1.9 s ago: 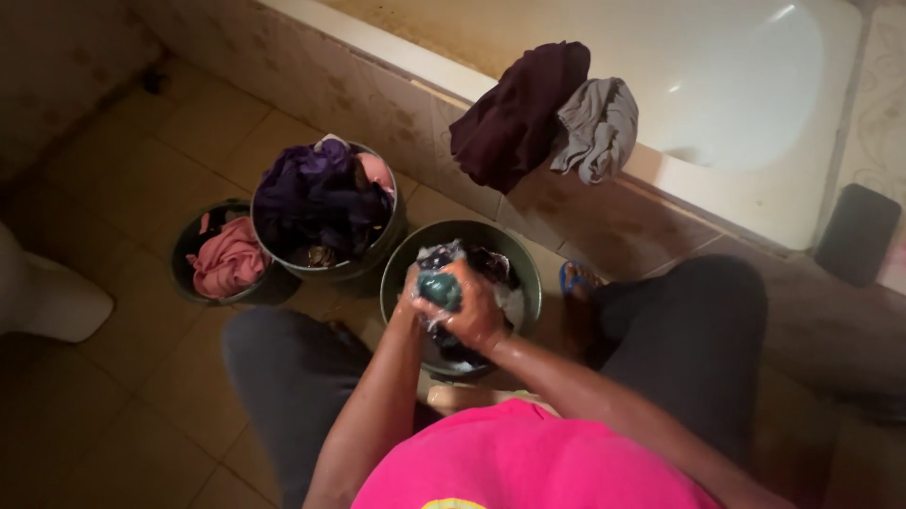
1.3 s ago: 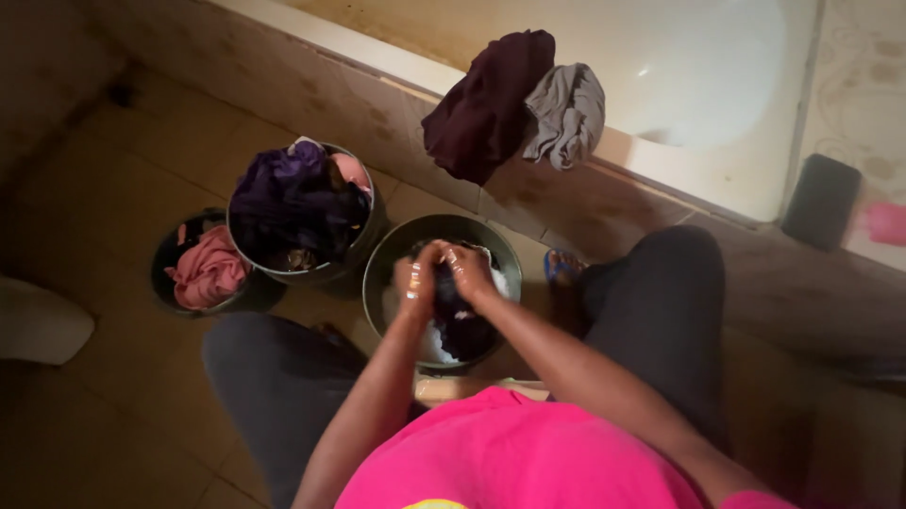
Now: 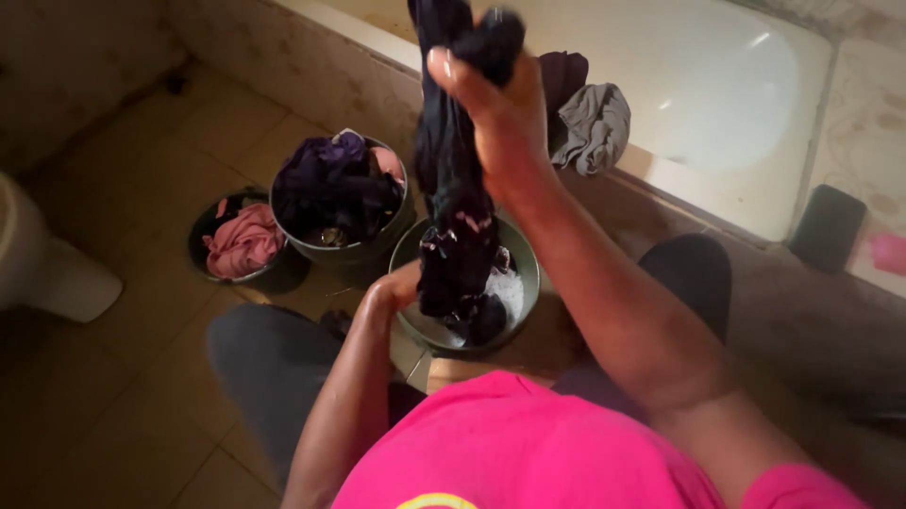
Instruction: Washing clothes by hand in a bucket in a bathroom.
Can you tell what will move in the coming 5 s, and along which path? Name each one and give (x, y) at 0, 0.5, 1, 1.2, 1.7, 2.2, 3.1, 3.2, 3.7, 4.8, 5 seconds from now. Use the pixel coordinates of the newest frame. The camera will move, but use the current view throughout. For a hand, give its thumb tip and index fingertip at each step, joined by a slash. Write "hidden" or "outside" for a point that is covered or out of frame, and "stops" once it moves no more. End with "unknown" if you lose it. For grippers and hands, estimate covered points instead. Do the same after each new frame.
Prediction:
navy garment with teal and white pattern: (456, 177) (463, 262) (500, 196) (507, 221) (458, 287) (471, 223) (460, 291) (459, 291) (446, 279) (463, 276) (457, 265)
left hand: (453, 267)/(470, 262) (428, 247)/(439, 255) (476, 334)/(486, 295) (467, 314)/(471, 296) (459, 287)/(457, 251) (510, 269)/(468, 197) (464, 291)/(458, 276) (458, 289)/(453, 280) (455, 268)/(452, 265) (455, 268)/(449, 254) (454, 252)/(440, 237)
right hand: (442, 65)/(452, 49) (490, 216)/(504, 198) (507, 82)/(526, 72) (509, 124)/(527, 107) (458, 287)/(454, 240) (472, 205)/(481, 157) (479, 278)/(474, 262) (481, 280)/(479, 270) (479, 272)/(450, 232) (460, 303)/(467, 296) (460, 297)/(463, 294)

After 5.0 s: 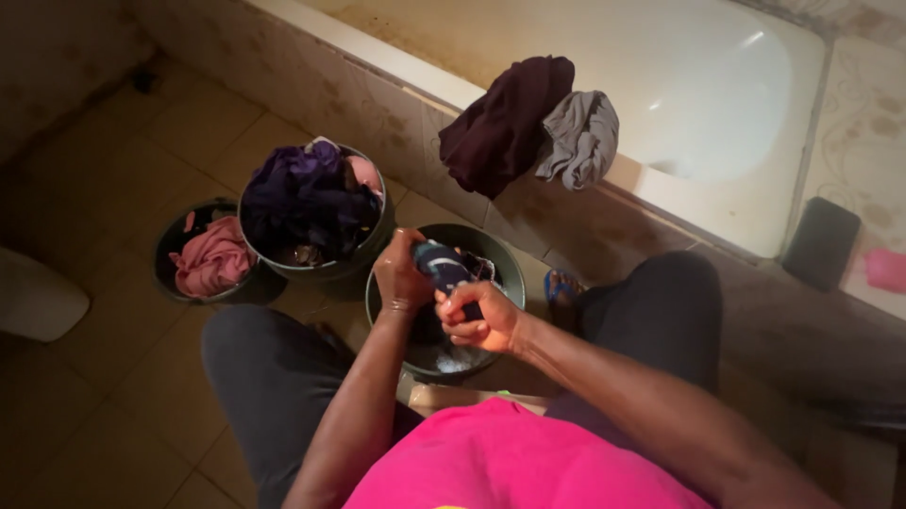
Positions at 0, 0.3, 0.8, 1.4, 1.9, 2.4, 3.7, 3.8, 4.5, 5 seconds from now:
navy garment with teal and white pattern: (446, 271) (427, 251) (455, 304) (474, 268) (450, 295) (408, 272) (394, 246) (387, 246) (397, 256) (423, 221)
left hand: (443, 257)/(427, 241) (419, 249)/(428, 237) (476, 286)/(470, 286) (461, 257)/(456, 251) (439, 234)/(435, 226) (467, 239)/(471, 245) (422, 222)/(418, 193) (415, 214)/(403, 189) (428, 232)/(434, 230) (476, 261)/(479, 257)
right hand: (450, 306)/(452, 302) (435, 292)/(423, 275) (461, 255)/(462, 250) (473, 286)/(477, 278) (456, 249)/(434, 269) (470, 253)/(440, 257) (477, 242)/(436, 244) (477, 240)/(435, 249) (457, 255)/(462, 232) (452, 315)/(454, 304)

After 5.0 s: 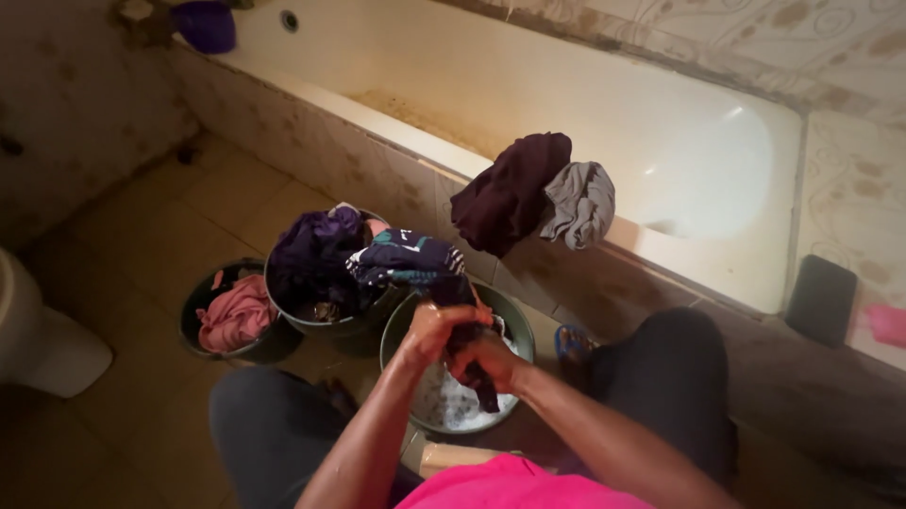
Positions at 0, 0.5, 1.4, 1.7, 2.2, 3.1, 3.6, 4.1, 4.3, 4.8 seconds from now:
navy garment with teal and white pattern: (429, 277) (383, 300) (422, 278) (435, 277) (434, 284) (326, 241) (306, 258) stops
small magenta cloth: hidden hidden hidden hidden hidden hidden hidden hidden (453, 371) (447, 344)
left hand: (478, 314)/(480, 311) (392, 271)/(397, 276) (469, 299)/(469, 301) (466, 313)/(466, 317) (465, 298)/(458, 312) (342, 267)/(316, 229) (428, 294)/(432, 292) (434, 320)/(438, 318) (445, 345)/(447, 356) (441, 321)/(451, 331)
right hand: (457, 367)/(458, 356) (422, 372)/(430, 297) (445, 344)/(450, 334) (447, 366)/(450, 343) (437, 354)/(436, 343) (378, 307)/(375, 297) (449, 344)/(448, 341) (462, 383)/(463, 378) (462, 389)/(458, 385) (440, 315)/(450, 320)

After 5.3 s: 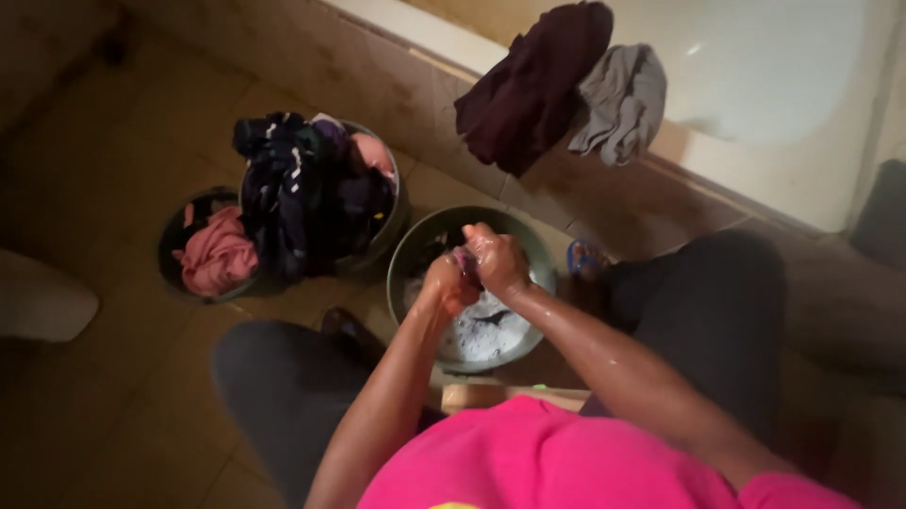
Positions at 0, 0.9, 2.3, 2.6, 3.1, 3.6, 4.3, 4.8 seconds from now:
small magenta cloth: (466, 264) (438, 260) hidden hidden hidden (471, 260) (464, 247) (490, 244)
left hand: (463, 256)/(464, 262) (433, 250)/(436, 270) (459, 253)/(483, 237) (439, 248)/(464, 227) (459, 244)/(477, 238) (451, 239)/(448, 256) (472, 265)/(474, 259) (480, 225)/(477, 247)
right hand: (460, 245)/(460, 245) (459, 276)/(461, 275) (459, 243)/(442, 237) (450, 252)/(432, 238) (454, 220)/(459, 232) (471, 221)/(467, 236) (462, 218)/(469, 231) (491, 195)/(499, 221)

